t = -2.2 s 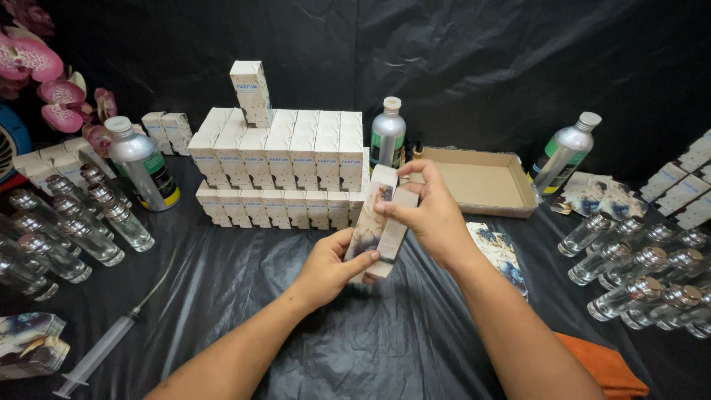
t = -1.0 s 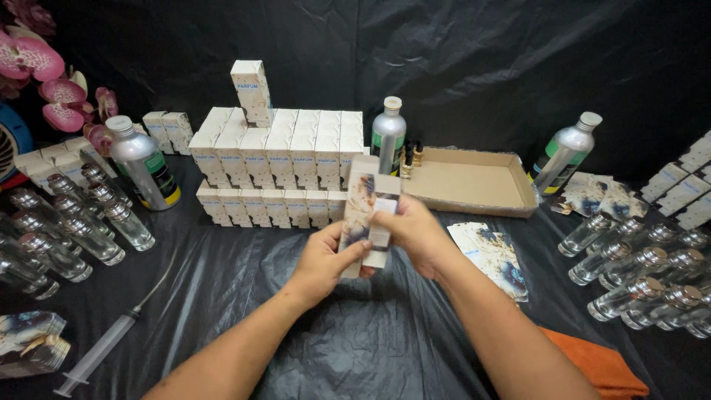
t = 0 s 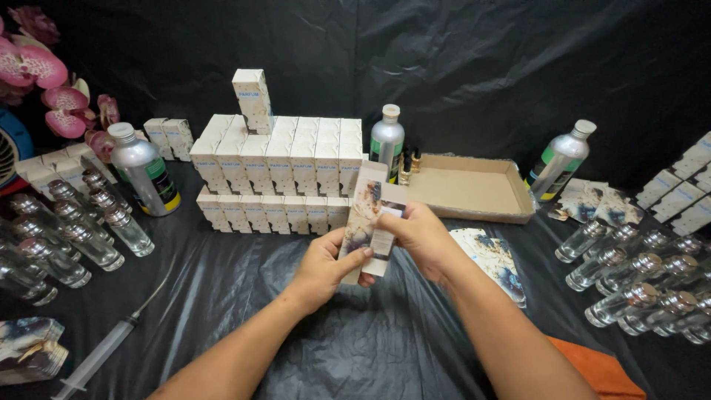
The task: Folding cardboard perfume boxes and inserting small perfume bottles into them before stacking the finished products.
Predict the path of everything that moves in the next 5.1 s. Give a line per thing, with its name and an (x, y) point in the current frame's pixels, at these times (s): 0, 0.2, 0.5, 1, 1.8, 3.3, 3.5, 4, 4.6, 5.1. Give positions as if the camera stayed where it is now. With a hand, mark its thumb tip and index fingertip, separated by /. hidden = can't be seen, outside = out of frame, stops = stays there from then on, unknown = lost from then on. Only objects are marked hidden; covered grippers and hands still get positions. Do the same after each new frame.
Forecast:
marble-patterned perfume box: (372, 223) (375, 228) (372, 224) (373, 228) (347, 224) (342, 220) (342, 218) (353, 213) (358, 234) (366, 244)
left hand: (375, 248)/(372, 247) (378, 254)/(375, 252) (374, 249)/(370, 245) (377, 254)/(374, 249) (337, 214)/(328, 213) (355, 230)/(347, 227) (365, 239)/(356, 232) (326, 208)/(321, 201) (356, 234)/(343, 210) (363, 244)/(352, 209)
right hand: (365, 225)/(363, 216) (376, 212)/(376, 204) (372, 207)/(372, 197) (376, 216)/(373, 207) (366, 250)/(366, 235) (358, 249)/(363, 239) (359, 248)/(363, 239) (369, 236)/(367, 229) (382, 215)/(379, 197) (377, 230)/(375, 198)

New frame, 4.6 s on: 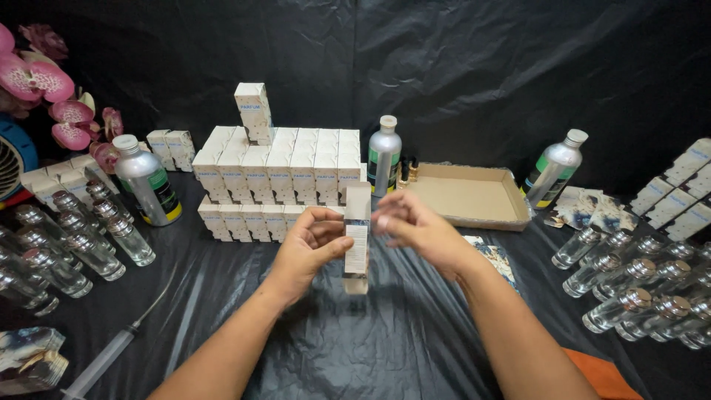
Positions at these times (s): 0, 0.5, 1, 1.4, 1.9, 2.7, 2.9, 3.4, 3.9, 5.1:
marble-patterned perfume box: (357, 241) (364, 251) (368, 263) (373, 275) stops
left hand: (354, 241)/(341, 218) (361, 251)/(350, 216) (367, 259)/(363, 217) (371, 267)/(374, 237) (376, 272)/(378, 240) (374, 274)/(376, 242) (373, 272)/(375, 239) stops
right hand: (379, 222)/(377, 205) (375, 237)/(373, 205) (373, 251)/(366, 229) (378, 215)/(371, 201) (371, 222)/(375, 212) (371, 227)/(373, 215) (374, 222)/(372, 214) stops

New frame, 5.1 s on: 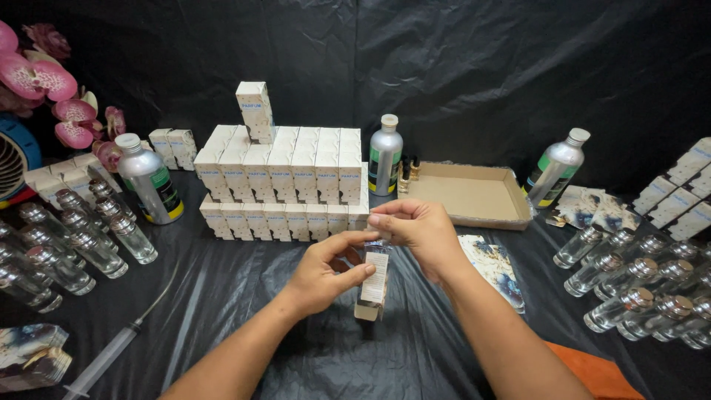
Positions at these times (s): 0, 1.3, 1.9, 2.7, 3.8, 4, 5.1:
marble-patterned perfume box: (373, 278) (365, 267) (363, 267) (370, 227) (380, 268) stops
left hand: (372, 268)/(372, 235) (361, 253)/(358, 230) (359, 252)/(355, 223) (359, 259)/(347, 216) (377, 279)/(380, 238) stops
right hand: (372, 221)/(374, 211) (375, 224)/(367, 221) (370, 231)/(363, 228) (386, 226)/(405, 172) (376, 212)/(370, 209) (371, 218)/(373, 204) (378, 218)/(378, 212)

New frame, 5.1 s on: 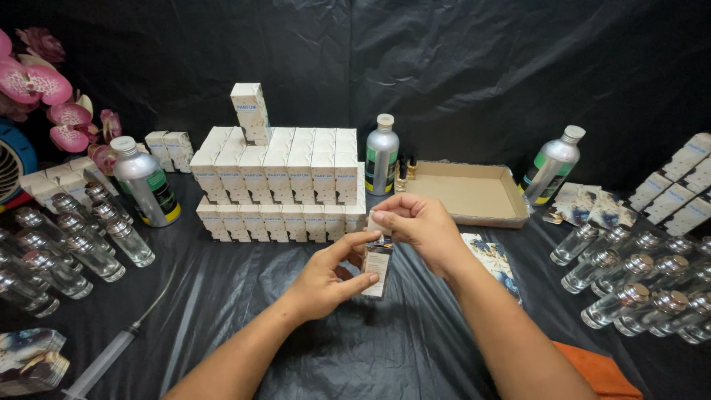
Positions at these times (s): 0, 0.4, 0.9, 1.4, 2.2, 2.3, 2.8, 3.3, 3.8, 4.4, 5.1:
marble-patterned perfume box: (377, 267) (376, 268) (373, 265) (375, 266) (376, 269) (376, 269) (374, 268) (370, 264) (367, 262) (370, 259) (370, 254)
left hand: (375, 279)/(377, 236) (374, 276)/(376, 235) (373, 274)/(374, 233) (373, 275)/(374, 234) (374, 278)/(376, 237) (375, 278)/(376, 237) (372, 277)/(374, 235) (373, 275)/(374, 233) (365, 276)/(360, 216) (367, 274)/(355, 221) (367, 270)/(354, 213)
right hand: (374, 217)/(375, 211) (373, 217)/(374, 208) (380, 211)/(372, 203) (373, 215)/(370, 205) (367, 223)/(370, 209) (368, 223)/(370, 209) (370, 217)/(370, 206) (377, 215)/(368, 194) (366, 237)/(368, 183) (432, 198)/(439, 166) (417, 166)/(416, 152)

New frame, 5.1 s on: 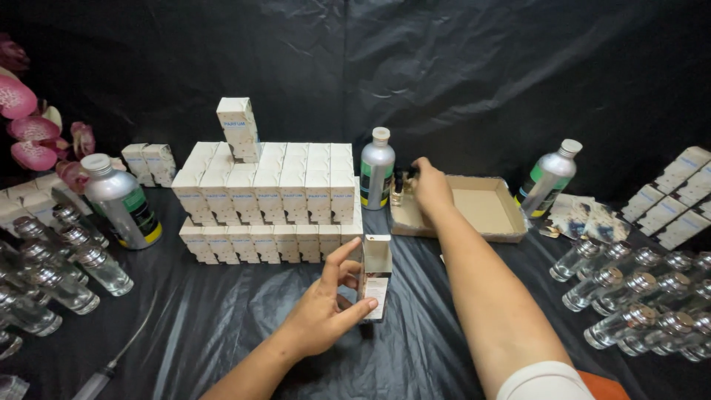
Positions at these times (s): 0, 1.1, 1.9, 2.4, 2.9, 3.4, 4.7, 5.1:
marble-patterned perfume box: (375, 284) (369, 280) (364, 278) (365, 280) (363, 279) (344, 256) (270, 132) (269, 135)
small black-capped perfume bottle: (411, 180) (375, 259) hidden hidden hidden hidden hidden hidden
left hand: (373, 303)/(357, 240) (369, 297)/(361, 250) (364, 288)/(356, 235) (367, 291)/(360, 248) (361, 287)/(349, 242) (349, 262)/(337, 220) (275, 126)/(266, 113) (272, 129)/(266, 115)
right hand: (416, 181)/(415, 166) (378, 251)/(373, 233) (372, 267)/(363, 245) (376, 247)/(368, 238) (374, 260)/(366, 250) (353, 301)/(353, 229) (398, 279)/(400, 269) (399, 282)/(401, 273)

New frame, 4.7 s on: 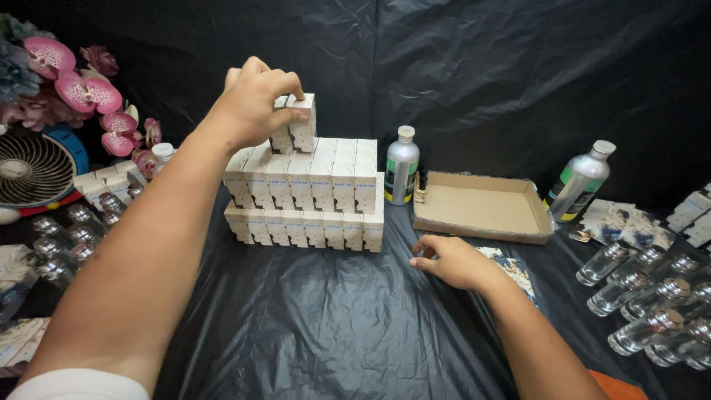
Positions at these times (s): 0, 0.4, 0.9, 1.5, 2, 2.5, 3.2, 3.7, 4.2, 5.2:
flat marble-patterned perfume carton: (511, 272) (511, 272) (511, 272) (511, 272) (511, 272) (511, 272) (511, 272) (503, 287) (494, 282) (387, 252)
left hand: (306, 117)/(299, 106) (304, 120)/(299, 108) (303, 118)/(299, 108) (304, 119)/(300, 106) (305, 121)/(300, 94) (278, 129)/(280, 98) (279, 130)/(277, 86) (338, 199)/(341, 182) (384, 277)/(393, 267) (372, 250)/(371, 239)
right hand: (411, 263)/(415, 256) (413, 266)/(417, 259) (413, 268)/(416, 260) (413, 269)/(416, 260) (414, 270)/(416, 260) (415, 268)/(415, 259) (420, 263)/(421, 255) (487, 273)/(505, 261) (482, 287)/(495, 253) (400, 238)/(402, 235)

